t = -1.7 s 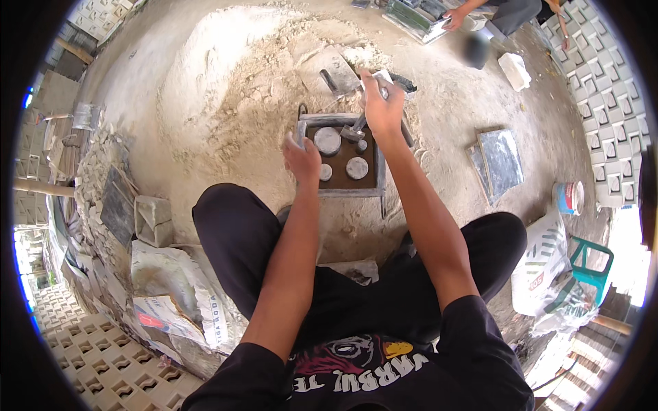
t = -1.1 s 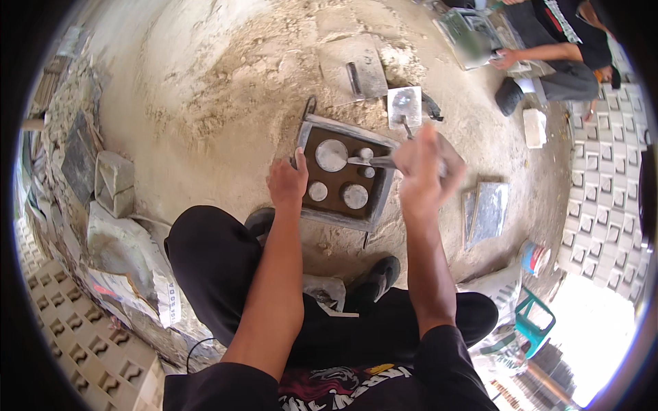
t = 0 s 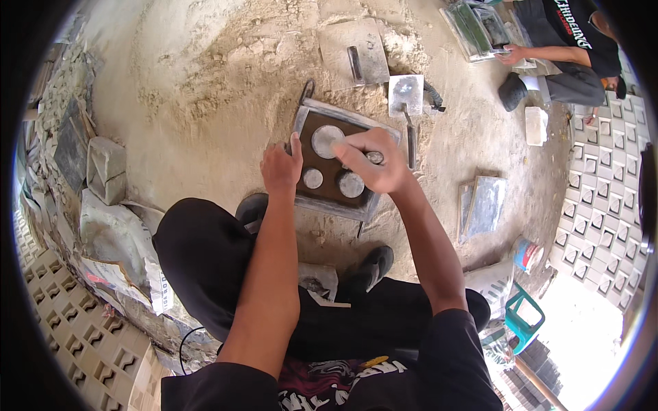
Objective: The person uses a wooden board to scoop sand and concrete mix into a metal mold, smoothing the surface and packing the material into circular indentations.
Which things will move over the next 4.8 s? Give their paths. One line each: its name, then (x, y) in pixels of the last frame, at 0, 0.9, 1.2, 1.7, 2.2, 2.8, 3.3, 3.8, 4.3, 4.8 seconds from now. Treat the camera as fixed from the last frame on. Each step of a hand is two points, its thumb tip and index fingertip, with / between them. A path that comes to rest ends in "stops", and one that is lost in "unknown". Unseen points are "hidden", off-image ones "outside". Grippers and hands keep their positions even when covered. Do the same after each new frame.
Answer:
metal tamper with flat head: (372, 158) (367, 174) (372, 175) (368, 183) (373, 184) (383, 164) (419, 135) (478, 142) (469, 151) (477, 165)
right hand: (337, 146)/(353, 159) (370, 152)/(380, 177) (380, 139)/(381, 168) (382, 171)/(376, 189) (390, 179)/(381, 194) (378, 137)/(374, 159) (402, 79)/(390, 113) (371, 95)/(365, 100) (402, 116)/(401, 139) (410, 131)/(410, 147)

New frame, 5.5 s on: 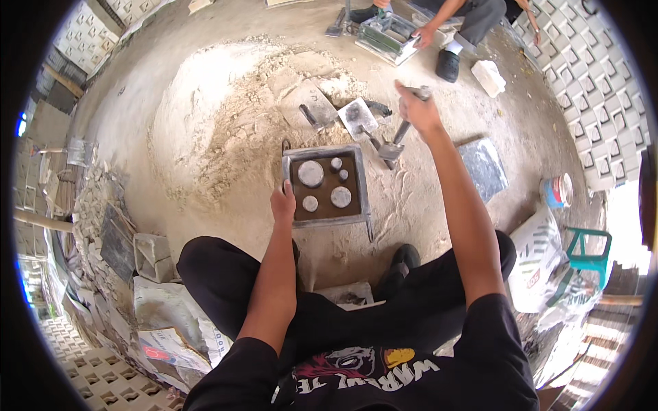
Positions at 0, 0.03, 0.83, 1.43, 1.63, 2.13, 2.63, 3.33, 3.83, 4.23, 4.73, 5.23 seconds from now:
metal tamper with flat head: (402, 132) (408, 138) (394, 182) (392, 211) stops
square wooden board with handle: (306, 108) (306, 108) (306, 108) (306, 108) (306, 108) (306, 108) (309, 110) (303, 123) (304, 124) (301, 116) (330, 131) (372, 170)
left hand: (289, 182)/(287, 187) (288, 183)/(285, 188) (294, 202)/(281, 197) (289, 199)/(283, 197) (287, 199)/(280, 197) (284, 175)/(282, 181) (291, 176)/(290, 188) (288, 178)/(289, 187) (287, 178)/(287, 186) (287, 176)/(288, 187) (287, 175)/(287, 191) (284, 169)/(279, 172)
right hand: (396, 85)/(403, 107) (391, 96)/(397, 114) (382, 166)/(390, 165) (369, 183)/(375, 181) (357, 185)/(363, 186) (345, 151)/(348, 146) (304, 117)/(316, 113) (293, 114)/(306, 120) (296, 116)/(307, 126) (296, 114)/(307, 119) (328, 119)/(343, 128) (378, 170)/(394, 173)

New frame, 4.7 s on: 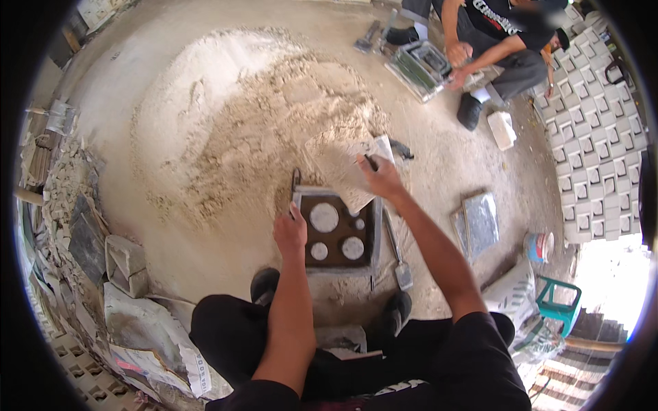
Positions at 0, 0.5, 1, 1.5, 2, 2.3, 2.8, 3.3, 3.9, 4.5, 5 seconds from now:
square wooden board with handle: (356, 173) (394, 226) (387, 235) (361, 180) (384, 196) (411, 234) (407, 241) (412, 233) (382, 184) (328, 149) (337, 155)
left hand: (295, 207)/(289, 221) (295, 201)/(286, 201) (306, 201)/(301, 196) (298, 217)/(289, 209) (309, 206)/(301, 198) (339, 205)/(347, 195) (361, 210)/(372, 206) (345, 196)/(356, 198) (298, 188)/(289, 178) (301, 203)/(292, 192) (300, 201)/(292, 192)
right hand: (358, 160)/(368, 170) (400, 227)/(411, 230) (391, 235)/(400, 238) (353, 162)/(364, 171) (395, 192)/(401, 201) (417, 233)/(427, 231) (396, 243)/(411, 235) (390, 235)/(404, 221) (386, 169)/(388, 182) (325, 136)/(328, 147) (334, 140)/(339, 150)

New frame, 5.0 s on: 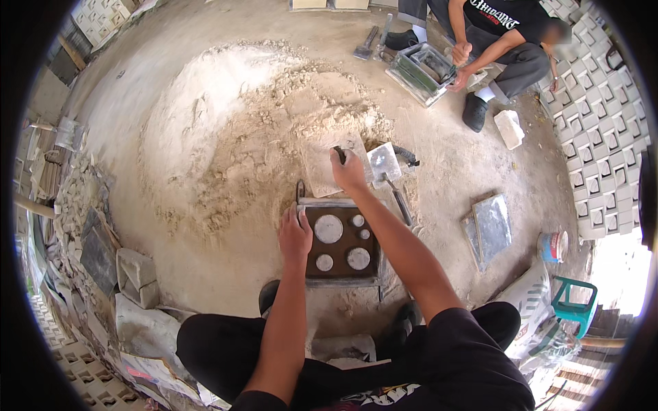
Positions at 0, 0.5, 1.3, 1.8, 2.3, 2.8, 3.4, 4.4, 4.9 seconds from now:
square wooden board with handle: (337, 164) (356, 216) (348, 248) (348, 251) (368, 218) (332, 170) (323, 155) (348, 247) (343, 224)
left hand: (303, 212)/(295, 204) (277, 217)/(281, 209) (296, 224)/(310, 212) (288, 220)/(309, 216) (299, 221)/(294, 210) (302, 210)/(293, 205) (301, 214)/(294, 212) (312, 198)/(319, 192) (319, 178)/(329, 188)
right hand: (333, 150)/(339, 160) (366, 215)/(371, 220) (337, 245)/(356, 243) (327, 242)/(354, 244) (368, 196)/(380, 208) (335, 153)/(332, 167) (320, 141)/(320, 155) (353, 234)/(349, 249) (356, 204)/(350, 207)

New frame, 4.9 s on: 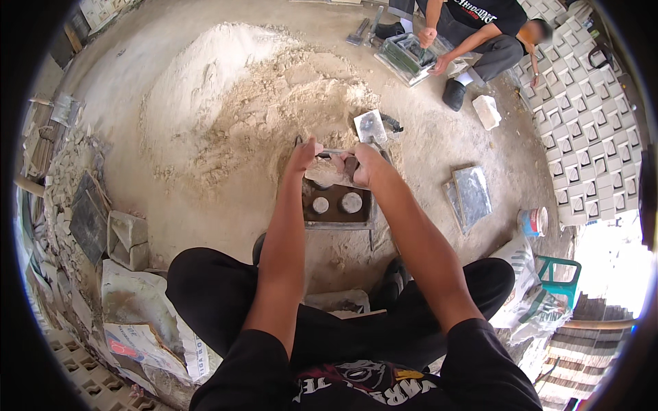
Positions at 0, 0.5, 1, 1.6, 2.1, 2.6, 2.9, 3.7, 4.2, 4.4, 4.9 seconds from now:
square wooden board with handle: (334, 169) (340, 147) (322, 122) (311, 113) (351, 154) (336, 248) (332, 251) (336, 245) (339, 246) (345, 234) (375, 197)
left hand: (311, 135)/(319, 146) (288, 136)/(288, 140) (289, 153)/(280, 149) (287, 154)/(277, 152) (281, 155)/(278, 153) (307, 182)/(310, 194) (309, 192)/(308, 203) (317, 201)/(312, 209) (319, 191)/(324, 196) (306, 179)/(318, 182) (319, 188)/(317, 186)
right hand: (346, 151)/(341, 153) (354, 129)/(351, 134) (324, 107)/(320, 119) (313, 103)/(306, 121) (356, 141)/(349, 163) (334, 240)/(328, 257) (331, 240)/(323, 252) (332, 229)/(326, 239) (337, 232)/(330, 244) (341, 227)/(335, 239) (354, 209)/(363, 211)

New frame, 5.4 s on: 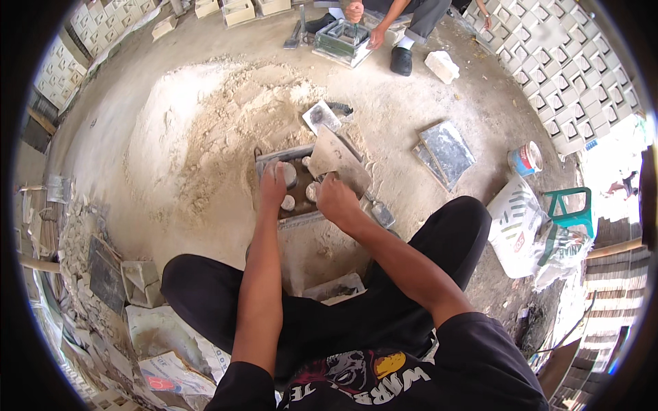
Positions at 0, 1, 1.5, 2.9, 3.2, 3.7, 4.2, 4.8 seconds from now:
square wooden board with handle: (338, 163) (280, 127) (273, 127) (343, 178) (334, 186) (340, 184) (352, 166) (363, 174)
left hand: (278, 164)/(279, 165) (262, 168)/(256, 169) (251, 172)/(246, 172) (277, 169)/(286, 175) (289, 170)/(300, 172) (295, 171)/(305, 174) (302, 193)/(300, 185) (312, 205)/(301, 185)
right hand: (318, 185)/(331, 184) (275, 119)/(279, 131) (268, 119)/(275, 132) (341, 184)/(349, 177) (328, 193)/(336, 183) (326, 189)/(328, 177) (340, 174)/(346, 163) (355, 178)/(362, 175)

